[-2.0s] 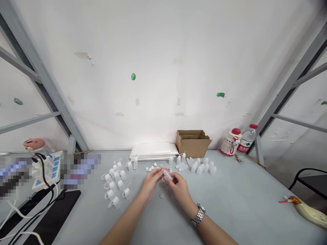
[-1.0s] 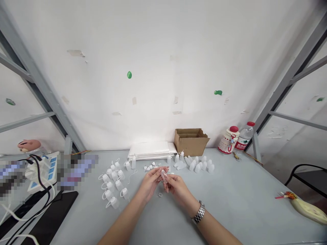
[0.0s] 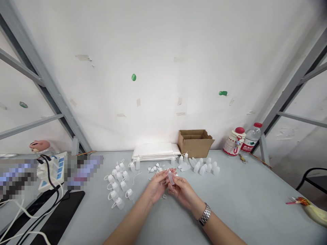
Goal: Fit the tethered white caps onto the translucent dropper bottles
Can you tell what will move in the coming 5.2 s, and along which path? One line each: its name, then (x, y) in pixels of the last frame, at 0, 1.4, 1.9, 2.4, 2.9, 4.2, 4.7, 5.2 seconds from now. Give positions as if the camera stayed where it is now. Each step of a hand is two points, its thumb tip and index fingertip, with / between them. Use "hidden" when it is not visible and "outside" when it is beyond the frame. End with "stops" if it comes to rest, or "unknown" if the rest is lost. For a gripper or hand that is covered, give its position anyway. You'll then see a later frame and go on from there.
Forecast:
thin white cap tether: (168, 176) (162, 179) (161, 180) (161, 180) (165, 176) (166, 174) stops
left hand: (169, 171)/(174, 170) (165, 173)/(170, 171) (164, 174)/(169, 171) (165, 175)/(170, 171) (164, 170)/(170, 167) (164, 169)/(173, 170) (164, 170)/(168, 167) (165, 169)/(165, 184)
right hand: (173, 176)/(170, 184) (170, 176)/(165, 184) (169, 177)/(165, 185) (171, 177)/(169, 187) (170, 177)/(168, 184) (169, 180)/(167, 177) (169, 178)/(168, 176) (171, 176)/(170, 175)

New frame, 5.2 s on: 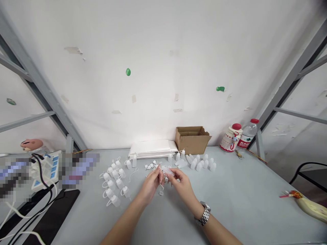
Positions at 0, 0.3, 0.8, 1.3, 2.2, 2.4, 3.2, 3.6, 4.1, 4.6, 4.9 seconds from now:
left hand: (161, 166)/(161, 181) (161, 166)/(163, 174) (162, 168)/(165, 168) (162, 169)/(167, 167) (163, 170)/(167, 167) (162, 169)/(167, 167) (162, 168)/(165, 167) (161, 170)/(167, 165) stops

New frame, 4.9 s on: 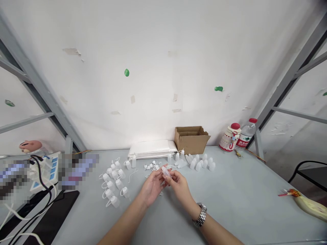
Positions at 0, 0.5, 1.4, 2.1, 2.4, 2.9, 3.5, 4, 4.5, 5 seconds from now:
right hand: (165, 175)/(165, 176) (164, 176)/(165, 180) (164, 177)/(165, 178) (165, 175)/(164, 177) (167, 175)/(165, 184) (164, 176)/(162, 181) (169, 173)/(167, 181) (167, 174)/(164, 167) (165, 175)/(163, 184) (168, 174)/(169, 186)

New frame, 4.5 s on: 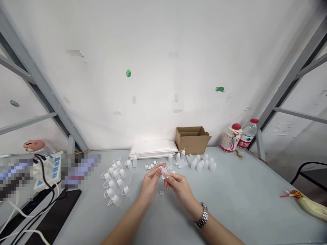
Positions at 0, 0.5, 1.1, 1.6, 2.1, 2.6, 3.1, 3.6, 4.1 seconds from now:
translucent dropper bottle: (165, 174) (165, 176) (166, 174) (167, 172) (166, 174) (166, 173) (167, 176) (164, 174) (171, 167)
thin white cap tether: (162, 171) (162, 173) (163, 172) (162, 170) (162, 171) (162, 170) (164, 172) (162, 170) (169, 165)
left hand: (161, 169)/(165, 168) (162, 169)/(166, 167) (163, 168)/(168, 166) (164, 170)/(165, 165) (162, 168)/(168, 166) (160, 167)/(167, 165) (164, 168)/(169, 166) (159, 164)/(167, 164) (155, 168)/(153, 164)
right hand: (166, 175)/(164, 183) (168, 174)/(169, 185) (168, 173)/(168, 183) (166, 176)/(166, 167) (166, 178)/(167, 176) (167, 178)/(166, 175) (164, 176)/(161, 178) (167, 175)/(162, 180) (174, 167)/(168, 171)

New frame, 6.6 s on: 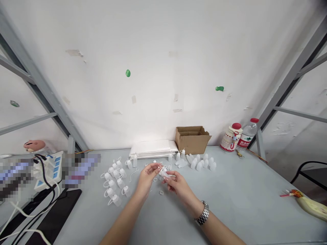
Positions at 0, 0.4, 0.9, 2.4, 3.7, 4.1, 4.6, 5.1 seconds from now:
thin white cap tether: (161, 177) (162, 177) (160, 179) (160, 177) (154, 169) (158, 168) stops
left hand: (161, 168)/(161, 165) (162, 168)/(161, 166) (161, 167)/(159, 166) (161, 168)/(159, 166) (151, 164)/(152, 162) (153, 165)/(154, 162) (154, 165)/(156, 163) (155, 165)/(157, 164)
right hand: (165, 176)/(166, 175) (167, 174)/(166, 179) (166, 174)/(166, 178) (163, 177)/(164, 180) (164, 176)/(160, 186) (166, 173)/(162, 183) stops

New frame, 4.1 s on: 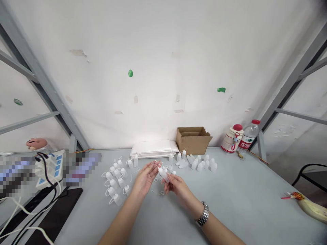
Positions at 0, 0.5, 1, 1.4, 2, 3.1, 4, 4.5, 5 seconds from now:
translucent dropper bottle: (164, 176) (164, 175) (164, 175) (164, 175) (164, 175) (164, 175) (180, 168) (205, 174) (212, 174)
white nozzle cap: (160, 170) (160, 171) (161, 171) (160, 171) (160, 172) (160, 170) (179, 163) (204, 171) (212, 172)
left hand: (153, 165)/(155, 162) (155, 165)/(157, 163) (156, 165)/(158, 164) (155, 165)/(157, 164) (156, 165)/(158, 166) (156, 165)/(158, 164) (159, 167)/(160, 164) (160, 174)/(163, 171) (158, 177)/(162, 173)
right hand: (167, 173)/(163, 183) (167, 172)/(164, 183) (168, 172)/(165, 183) (168, 172)/(164, 183) (167, 172)/(165, 183) (167, 173)/(164, 182) (175, 168)/(178, 171) (201, 173)/(204, 177) (208, 174)/(213, 180)

